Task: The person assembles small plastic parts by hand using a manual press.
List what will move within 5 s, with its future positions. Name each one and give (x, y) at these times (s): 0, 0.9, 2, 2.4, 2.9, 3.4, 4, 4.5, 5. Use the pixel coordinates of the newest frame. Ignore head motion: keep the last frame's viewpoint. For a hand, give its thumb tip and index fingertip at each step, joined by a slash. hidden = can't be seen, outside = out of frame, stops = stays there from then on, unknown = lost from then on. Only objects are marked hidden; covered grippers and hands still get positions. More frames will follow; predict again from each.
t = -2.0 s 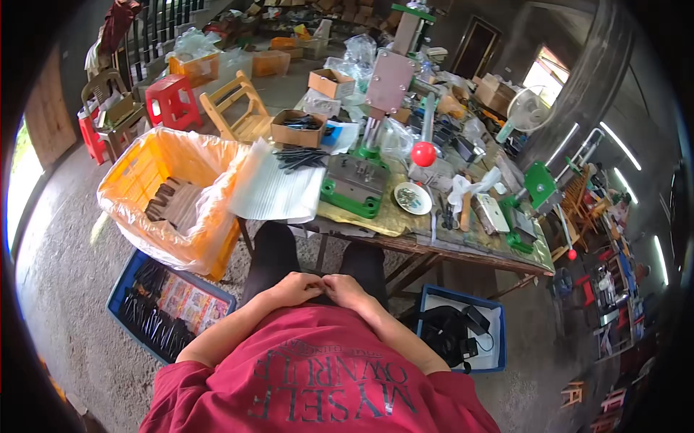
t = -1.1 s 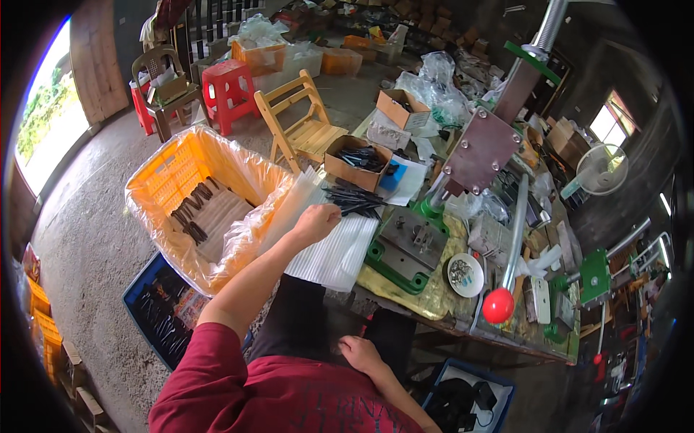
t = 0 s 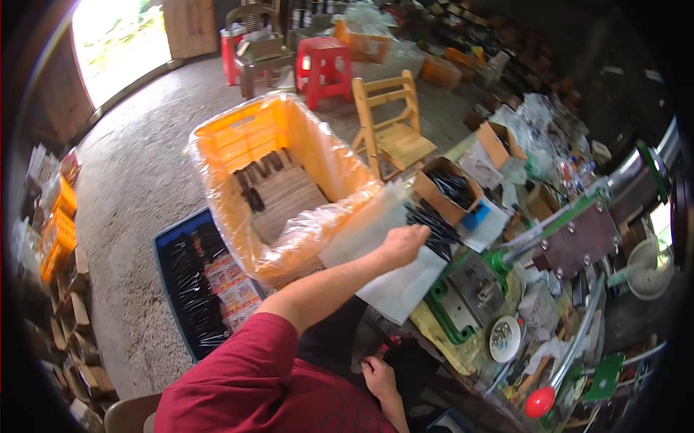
black plastic stick: hidden (428, 265) (413, 333) (417, 336) (423, 345) (411, 335) (408, 338) stops
left hand: (419, 241)/(421, 237) (422, 267)/(423, 260) (411, 336)/(417, 325) (417, 341)/(423, 335) (429, 356)/(433, 355) (415, 349)/(415, 350) (413, 352)/(412, 353) stops
right hand: (364, 363)/(365, 359) (396, 354)/(393, 352) (427, 348)/(422, 348) (430, 353)/(422, 354) (434, 358)/(420, 358) (499, 349)/(502, 345) (497, 343)/(499, 343) (501, 347)/(502, 346) (501, 348)/(503, 345)

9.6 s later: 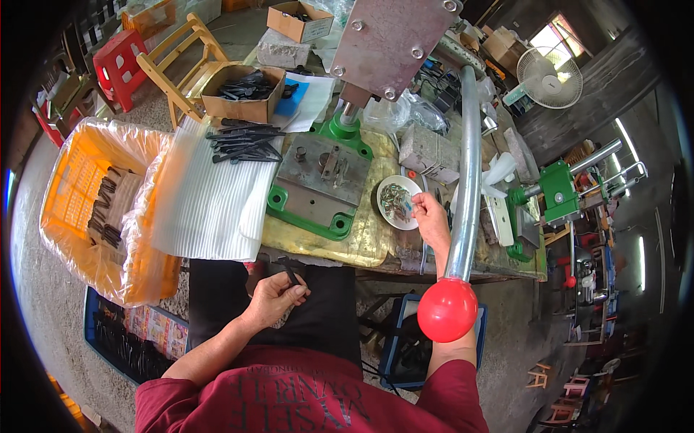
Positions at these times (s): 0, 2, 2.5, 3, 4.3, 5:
black plastic stick: (292, 276) (294, 277) (293, 277) (293, 277) (307, 259) (308, 262)
left hand: (304, 286)/(306, 290) (305, 287)/(306, 292) (305, 287)/(306, 292) (305, 287)/(307, 291) (312, 274)/(310, 269) (311, 282)/(306, 279)
right hand: (416, 206)/(416, 202) (419, 207)/(420, 207) (419, 208)/(419, 210) (416, 205)/(421, 211) (323, 259)/(324, 274) (316, 275)/(317, 277)

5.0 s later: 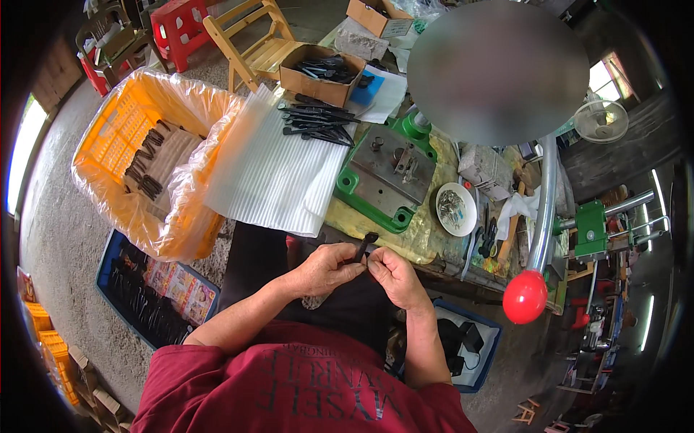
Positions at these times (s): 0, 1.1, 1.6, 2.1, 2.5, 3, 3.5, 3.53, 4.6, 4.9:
black plastic stick: (363, 248) (338, 231) (339, 237) (333, 233) (335, 231) (343, 220) (383, 136) (385, 135) (402, 143) (410, 142)
left hand: (363, 268)/(358, 264) (346, 238)/(354, 234) (353, 247)/(358, 245) (347, 241)/(354, 240) (349, 242)/(355, 241) (358, 229)/(362, 229) (388, 147)/(391, 146) (390, 145)/(393, 143) (403, 147)/(401, 143) (408, 151)/(406, 145)

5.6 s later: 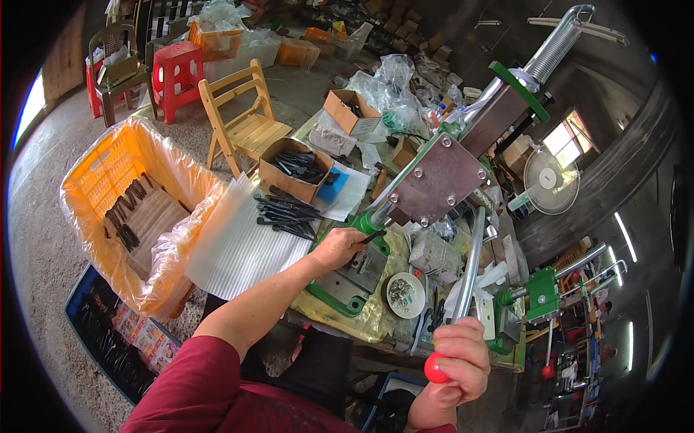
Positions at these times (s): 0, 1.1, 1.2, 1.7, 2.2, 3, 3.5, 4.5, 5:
black plastic stick: (369, 238) (368, 238) (368, 238) (366, 224) (317, 225) (264, 247) (258, 253) stops
black plastic stick: hidden hidden hidden hidden hidden hidden hidden (305, 277) (308, 320)
metal press lever with red ball knob: (466, 292) (429, 283) (430, 282) (460, 288) (462, 296) stops
left hand: (364, 246)/(364, 241) (362, 246)/(363, 239) (362, 247)/(363, 240) (361, 239)/(360, 236) (326, 232)/(331, 234) (258, 257)/(254, 251) (262, 239)/(261, 234) (285, 276)/(288, 269) (309, 318)/(310, 307)
right hand: (448, 399)/(445, 360) (370, 325)/(377, 328) (370, 328)/(377, 331) (421, 379)/(422, 363) (456, 391)/(465, 356) (392, 344)/(391, 338) (382, 338)/(378, 335) (354, 328)/(354, 320) (341, 330)/(337, 331)

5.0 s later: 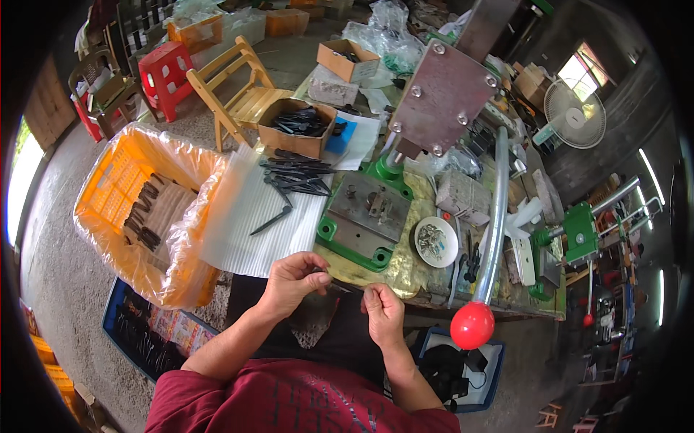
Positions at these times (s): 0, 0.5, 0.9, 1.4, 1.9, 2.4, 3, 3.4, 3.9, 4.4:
black plastic stick: (329, 281) (341, 276) (309, 265) (320, 276) (321, 277) (330, 274) (335, 275) (353, 273) (331, 268) (329, 269)
left hand: (329, 279)/(329, 268) (351, 284)/(355, 281) (320, 271)/(322, 270) (330, 282)/(333, 285) (331, 285)/(336, 285) (339, 281)/(344, 288) (345, 283)/(350, 288) (361, 286)/(364, 289) (340, 273)/(347, 273) (335, 274)/(343, 271)
right hand: (367, 289)/(364, 290) (372, 287)/(366, 289) (448, 258)/(450, 256) (440, 256)/(441, 253) (446, 249)/(447, 246) (427, 257)/(427, 250) (404, 267)/(401, 266) (370, 283)/(371, 284) (368, 286)/(365, 291) (365, 286)/(362, 292)

